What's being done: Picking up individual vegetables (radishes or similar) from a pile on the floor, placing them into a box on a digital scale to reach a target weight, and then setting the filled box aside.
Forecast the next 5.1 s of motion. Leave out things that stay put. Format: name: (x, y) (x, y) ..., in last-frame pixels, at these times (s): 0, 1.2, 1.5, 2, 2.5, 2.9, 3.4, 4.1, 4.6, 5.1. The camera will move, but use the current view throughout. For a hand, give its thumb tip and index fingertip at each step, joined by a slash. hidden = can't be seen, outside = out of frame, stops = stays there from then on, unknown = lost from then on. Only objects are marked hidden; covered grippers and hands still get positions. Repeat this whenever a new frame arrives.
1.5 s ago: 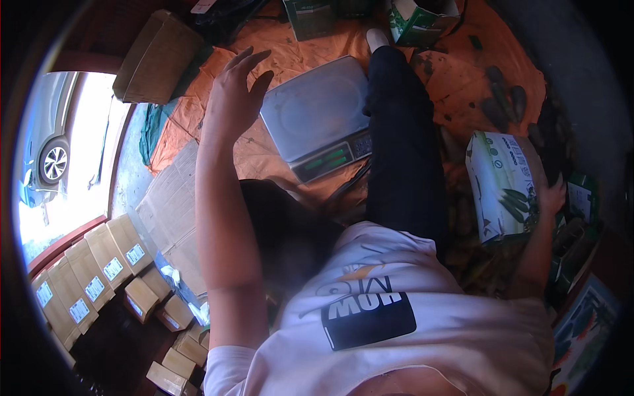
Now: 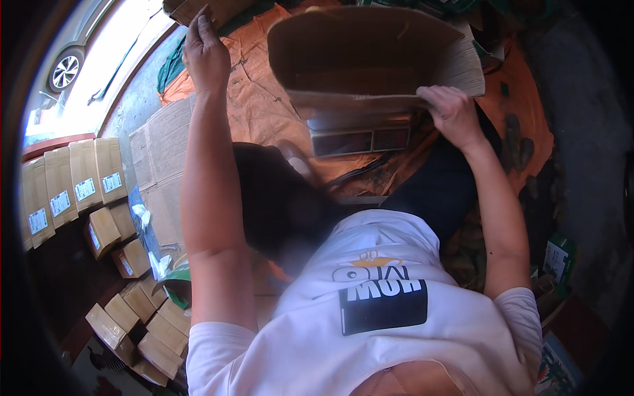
open carton with brown interior and rope handles: (371, 61) (344, 92) (350, 90) (374, 75) (378, 73) (374, 74) (375, 82) (378, 84) (362, 90) (353, 84)
slender green radish: hidden hidden hidden hidden hidden (530, 185) (375, 81) hidden hidden hidden
left hand: (200, 18)/(208, 5) (276, 43)/(284, 23) (268, 47)/(275, 24) (303, 39)/(308, 24) (324, 35)/(335, 14) (317, 36)/(327, 19) (326, 41)/(339, 36) (329, 34)/(336, 39) (306, 34)/(315, 19) (283, 39)/(286, 28)
right hand: (431, 99)/(422, 93) (523, 146)/(524, 140) (457, 209)/(446, 205) (446, 229)/(439, 227) (452, 231)/(446, 230) (538, 198)/(547, 184) (390, 84)/(389, 67) (392, 73)/(382, 56) (509, 164)/(507, 156) (519, 252)/(530, 263)

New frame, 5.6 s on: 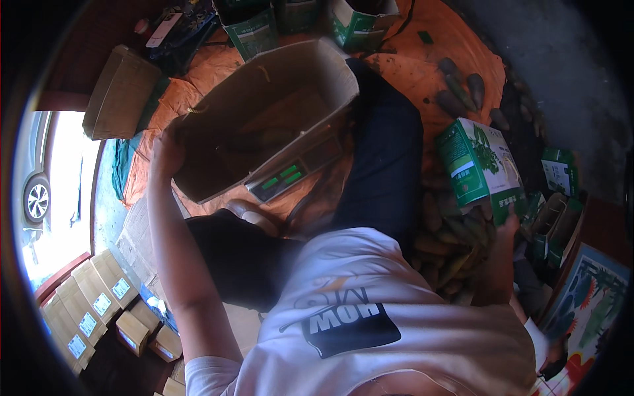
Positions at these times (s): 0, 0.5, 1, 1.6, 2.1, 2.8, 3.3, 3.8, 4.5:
open carton with brown interior and rope handles: (263, 121) (268, 126) (267, 130) (242, 131) (253, 120) (277, 115) (290, 113) (290, 118) (237, 140)
green and white printed carton: (480, 166) (472, 61) (401, 23) (389, 20) (378, 19) stops
long muddy radish: hidden hidden hidden hidden hidden (408, 58) (260, 157) hidden hidden
left hand: (180, 130)/(180, 118) (186, 132)/(187, 117) (178, 141)/(183, 120) (158, 118)/(159, 108) (155, 115)/(158, 111) (201, 106)/(207, 98) (204, 108)/(210, 111) (203, 114)/(214, 106) (158, 111)/(156, 96)
right hand: (512, 202)/(513, 197) (513, 73)/(514, 63) (422, 15)/(425, 3) (428, 210)/(440, 198) (427, 218)/(441, 209) (424, 87)/(417, 49) (267, 157)/(263, 137) (292, 74)/(277, 61) (436, 221)/(438, 212)

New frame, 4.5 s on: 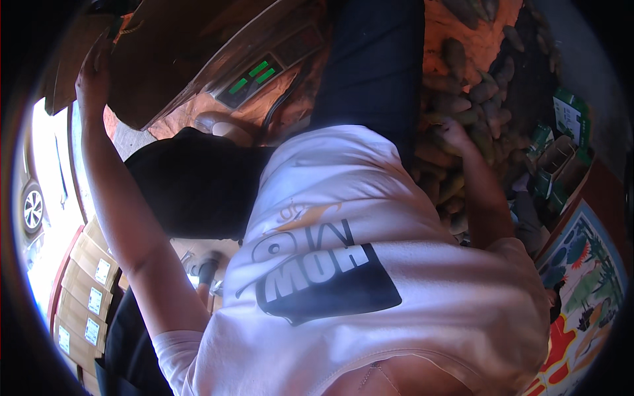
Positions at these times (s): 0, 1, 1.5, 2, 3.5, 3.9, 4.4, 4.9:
open carton with brown interior and rope handles: (198, 49) (207, 20) (216, 22) (207, 10) (205, 27) (205, 27) (205, 27) (209, 16)
thick gray-green radish: hidden (511, 36) outside hidden hidden hidden hidden hidden
left hand: (100, 50)/(98, 38) (125, 24)/(123, 15) (140, 29)/(147, 17) (146, 17)/(153, 9) (81, 97)/(80, 89) (86, 101)/(84, 93) (86, 73)/(83, 59) (131, 25)/(129, 11)
right hand: (438, 129)/(440, 119) (498, 37)/(522, 23) outside (259, 0)/outside (389, 137)/(391, 128) (391, 144)/(392, 131) (413, 129)/(421, 113) unknown

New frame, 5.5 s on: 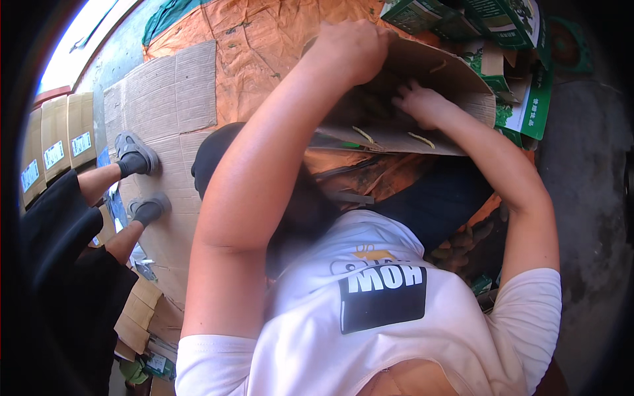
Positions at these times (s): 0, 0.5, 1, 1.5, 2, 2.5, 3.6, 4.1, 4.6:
large muddy radish: (394, 104) (407, 119) stops
plump green radish: hidden hidden hidden hidden hidden hidden (413, 103) (368, 97) (368, 97)
left hand: (360, 43)/(382, 32) (364, 43)/(385, 30) outside outside (217, 26)/(221, 12) (235, 31)/(242, 14) (329, 40)/(346, 26) (336, 38)/(352, 27) (310, 10)/(301, 16)
right hand: (424, 116)/(398, 98) (442, 104)/(436, 80) (484, 224)/(487, 218) (414, 250)/(418, 246) (401, 266)/(416, 258) (391, 265)/(401, 261) (435, 128)/(445, 95) (501, 132)/(508, 117) (453, 226)/(455, 221)

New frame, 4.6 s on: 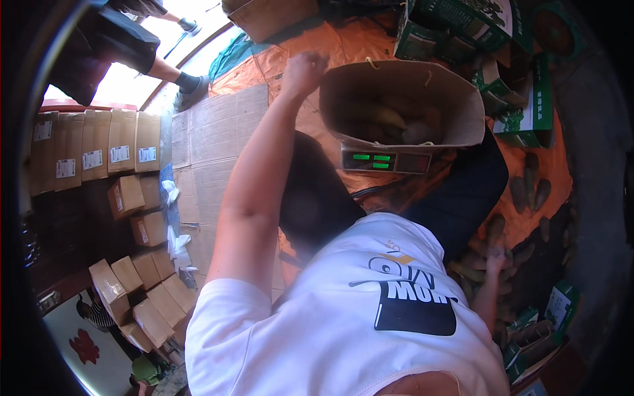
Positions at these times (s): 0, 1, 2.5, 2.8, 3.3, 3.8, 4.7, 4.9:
open carton with brown interior and rope handles: (400, 105) (400, 105) (400, 105) (399, 108) (401, 111) (398, 117) (389, 114) (389, 114)
green radish with long root: hidden hidden (488, 235) (535, 167) (410, 107) hidden hidden hidden
left hand: (326, 54)/(323, 60) (256, 81)/(257, 73) (316, 62)/(318, 51) (352, 70)/(358, 55) (345, 71)/(356, 66) (336, 64)/(343, 57) (260, 82)/(263, 78) (265, 83)/(268, 79)
right hand: (491, 249)/(494, 244) (432, 254)/(437, 249) (475, 247)/(487, 246) (526, 190)/(541, 178) (433, 120)/(429, 99) (530, 196)/(534, 185) (477, 261)/(488, 258) (470, 259)/(483, 258)

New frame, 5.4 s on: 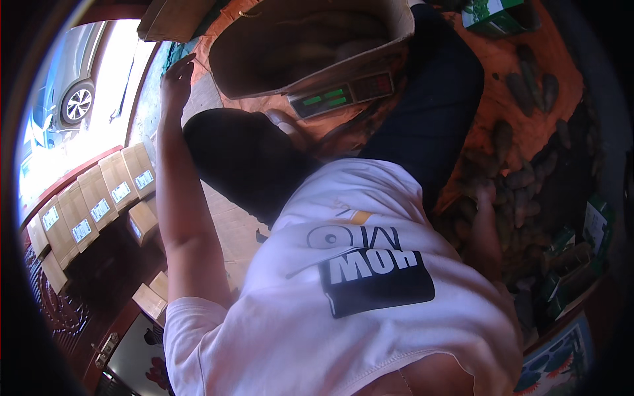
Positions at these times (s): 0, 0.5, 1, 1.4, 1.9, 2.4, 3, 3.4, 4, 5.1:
tapered brown radish: (477, 186) (521, 78) (349, 34) stops
short muddy radish: hidden hidden hidden hidden hidden hidden hidden hidden (512, 162) (320, 67)
left hand: (191, 62)/(194, 54) (239, 37)/(242, 24) (238, 40)/(249, 25) (237, 38)/(245, 26) (199, 34)/(200, 24) (186, 50)/(185, 38) (185, 56)/(183, 45) (191, 56)/(190, 45) (227, 34)/(229, 16) (243, 32)/(253, 17)
right hand: (478, 181)/(489, 177) (525, 93)/(537, 75) (397, 15)/outside (517, 91)/(521, 80) (503, 204)/(505, 200) (442, 232)/(451, 223) (419, 220)/(420, 205) (418, 224)/(419, 216) (515, 168)/(527, 162) (459, 31)/(466, 16)

